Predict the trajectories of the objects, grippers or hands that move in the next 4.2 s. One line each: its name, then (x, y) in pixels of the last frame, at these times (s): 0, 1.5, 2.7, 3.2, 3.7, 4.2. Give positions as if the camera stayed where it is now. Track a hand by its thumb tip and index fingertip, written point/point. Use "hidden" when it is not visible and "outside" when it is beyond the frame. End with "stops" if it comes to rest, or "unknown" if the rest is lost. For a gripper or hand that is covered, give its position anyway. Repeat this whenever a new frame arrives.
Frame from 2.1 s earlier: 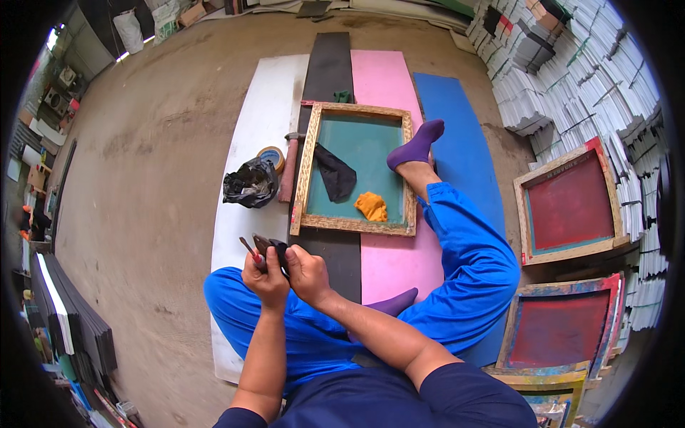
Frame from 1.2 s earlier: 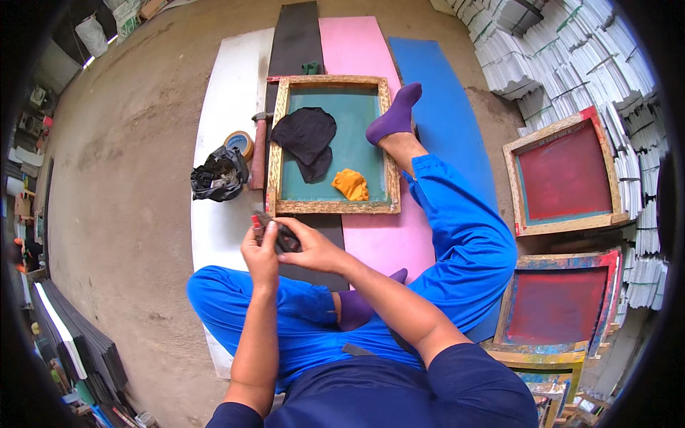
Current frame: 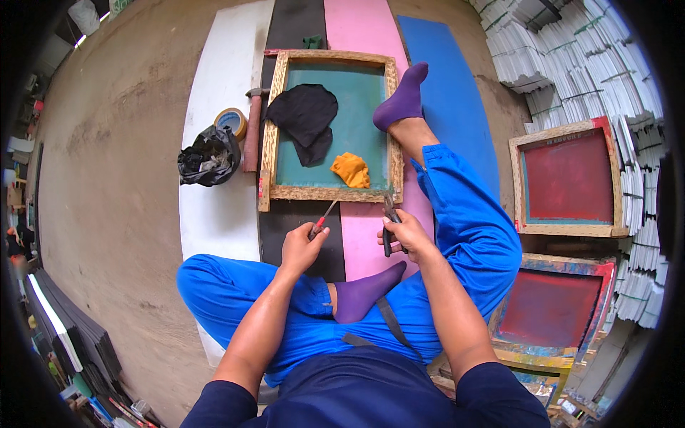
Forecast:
red-handled screwdriver: (321, 221) (332, 219) (291, 217) (281, 216) (311, 219) (315, 218)
black-handled pliers: (390, 223) (390, 214) (320, 237) (341, 237) (390, 219) (389, 209)
left hand: (326, 230)/(316, 239) (336, 226)/(326, 235) (302, 221)/(306, 229) (292, 217)/(289, 231) (318, 226)/(310, 236) (323, 222)/(315, 235)
right hand: (383, 218)/(383, 216) (384, 221)/(388, 224) (315, 249)/(319, 249) (333, 238)/(334, 238) (381, 217)/(385, 221) (382, 215)/(385, 223)

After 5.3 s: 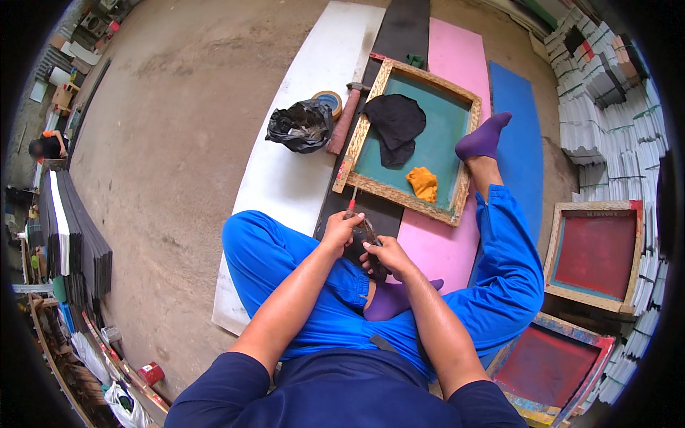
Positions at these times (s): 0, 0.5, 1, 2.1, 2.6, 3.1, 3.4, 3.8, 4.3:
red-handled screwdriver: (352, 204) (364, 210) (373, 213) (377, 208) (359, 207) (351, 205) (361, 208) (367, 210) (371, 208)
black-handled pliers: (371, 235) (434, 239) (440, 237) (439, 234) (373, 237) (390, 248) (434, 239) (438, 237) (441, 239)
left hand: (362, 213)/(361, 220) (373, 218)/(360, 227) (379, 221)/(365, 231) (385, 215)/(374, 227) (367, 215)/(367, 223) (366, 213)/(352, 223) (372, 215)/(359, 226) (376, 219)/(363, 228) (379, 218)/(366, 228)
right hand: (364, 244)/(364, 247) (426, 235)/(427, 241) (433, 233)/(435, 237) (430, 234)/(430, 241) (366, 251)/(366, 247) (383, 250)/(381, 244) (426, 242)/(427, 243) (431, 238)/(433, 242) (434, 241)/(436, 245)

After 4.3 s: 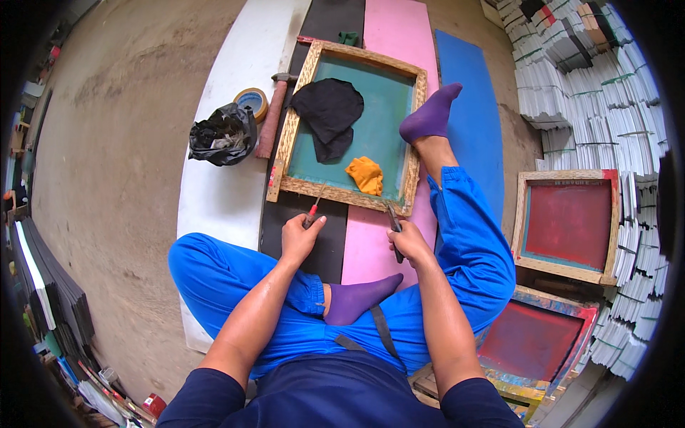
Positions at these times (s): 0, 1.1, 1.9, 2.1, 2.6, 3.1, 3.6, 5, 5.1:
red-handled screwdriver: (314, 209) (315, 209) (284, 207) (298, 209) (304, 210) (310, 209) (309, 210) (288, 209) (294, 210)
black-handled pliers: (395, 228) (390, 217) (347, 237) (386, 227) (385, 222) (386, 218) (381, 227) (388, 229) (387, 227)
left hand: (324, 218)/(312, 230) (327, 216)/(316, 228) (300, 212)/(293, 224) (313, 215)/(304, 229) (317, 217)/(307, 231) (321, 216)/(310, 232) (321, 216)/(312, 232) (304, 220)/(295, 226) (309, 221)/(300, 228)
right hand: (387, 232)/(391, 235) (383, 220)/(386, 227) (340, 241)/(341, 239) (380, 234)/(385, 235) (385, 232)/(384, 232) (383, 227)/(390, 231) (372, 223)/(372, 232) (380, 227)/(383, 232) (381, 227)/(383, 232)

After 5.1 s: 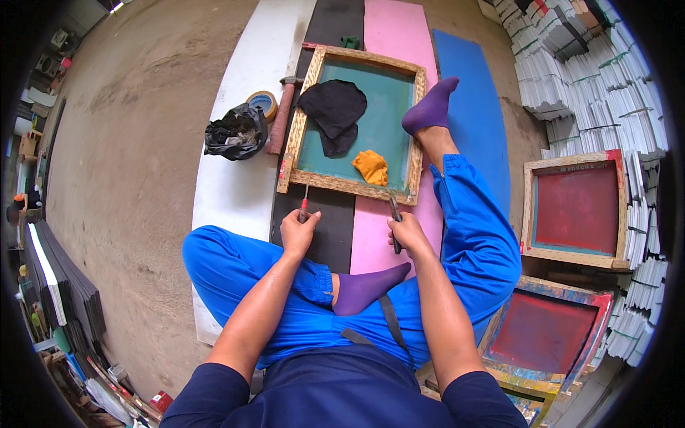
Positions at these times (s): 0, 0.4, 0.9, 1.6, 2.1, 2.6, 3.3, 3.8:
red-handled screwdriver: (304, 203) (313, 203) (317, 203) (315, 203) (299, 202) (319, 206) (322, 202) (325, 200)
black-handled pliers: (395, 219) (395, 216) (394, 208) (336, 227) (341, 235) (403, 218) (401, 211) (397, 208)
left hand: (318, 214)/(310, 221) (325, 213)/(317, 220) (329, 212)/(321, 220) (324, 208)/(326, 217) (308, 207)/(306, 214) (325, 213)/(321, 217) (329, 208)/(326, 213) (331, 207)/(328, 213)
right hand: (388, 219)/(391, 224) (387, 213)/(391, 222) (389, 214)/(393, 221) (332, 235)/(341, 237) (333, 236)/(338, 245) (394, 215)/(399, 223) stops

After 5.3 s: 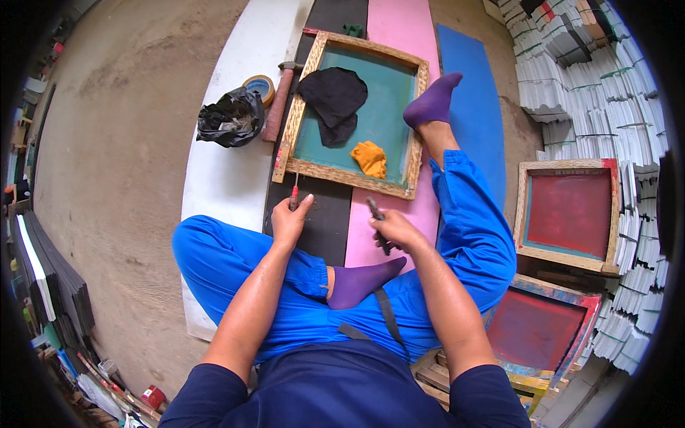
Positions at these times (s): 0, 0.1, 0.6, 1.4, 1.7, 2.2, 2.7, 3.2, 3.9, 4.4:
red-handled screwdriver: (294, 193) (303, 193) (307, 190) (366, 209) (373, 211) (368, 212) (371, 210) (372, 204) (378, 201) (368, 208)
black-handled pliers: (380, 224) (396, 217) (402, 212) (397, 210) (397, 210) (393, 208) (391, 208) (392, 212) (392, 211) (385, 214)
left hand: (311, 196)/(300, 211) (318, 197)/(306, 214) (322, 194)/(311, 211) (364, 215)/(360, 223) (376, 219)/(364, 219) (372, 221)/(363, 217) (373, 220)/(367, 213) (369, 219)/(364, 210) (373, 223)/(368, 209) (364, 227)/(358, 220)
right hand: (368, 221)/(373, 227) (386, 215)/(393, 224) (392, 209)/(398, 212) (389, 206)/(389, 215) (388, 208)/(388, 216) (386, 206)/(384, 215) (383, 205)/(383, 211) (381, 213)/(382, 211) (384, 210)/(384, 215) (379, 210)/(377, 214)

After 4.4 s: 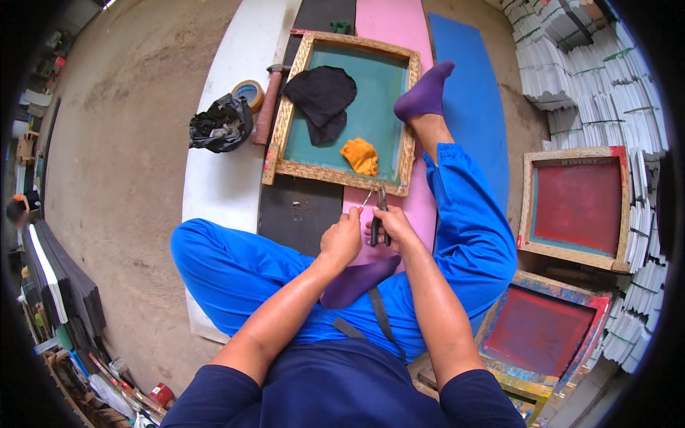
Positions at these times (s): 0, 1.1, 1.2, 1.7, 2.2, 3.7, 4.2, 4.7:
red-handled screwdriver: (362, 207) (350, 213) (349, 213) (330, 209) (285, 201) (323, 211) (324, 209) (310, 205)
black-handled pliers: (381, 212) (381, 207) (381, 207) (381, 202) (309, 227) (379, 202) (376, 208) (375, 207)
left hand: (358, 225)/(352, 219) (347, 228)/(340, 222) (346, 228)/(340, 223) (330, 223)/(323, 213) (295, 206)/(297, 212) (330, 220)/(318, 230) (331, 217)/(321, 228) (321, 212)/(318, 226)
right hand: (374, 208)/(373, 213) (372, 207)/(369, 214) (372, 207)/(368, 215) (371, 205)/(372, 215) (307, 242)/(312, 241) (372, 207)/(381, 213) (366, 210)/(368, 218) (367, 207)/(367, 216)

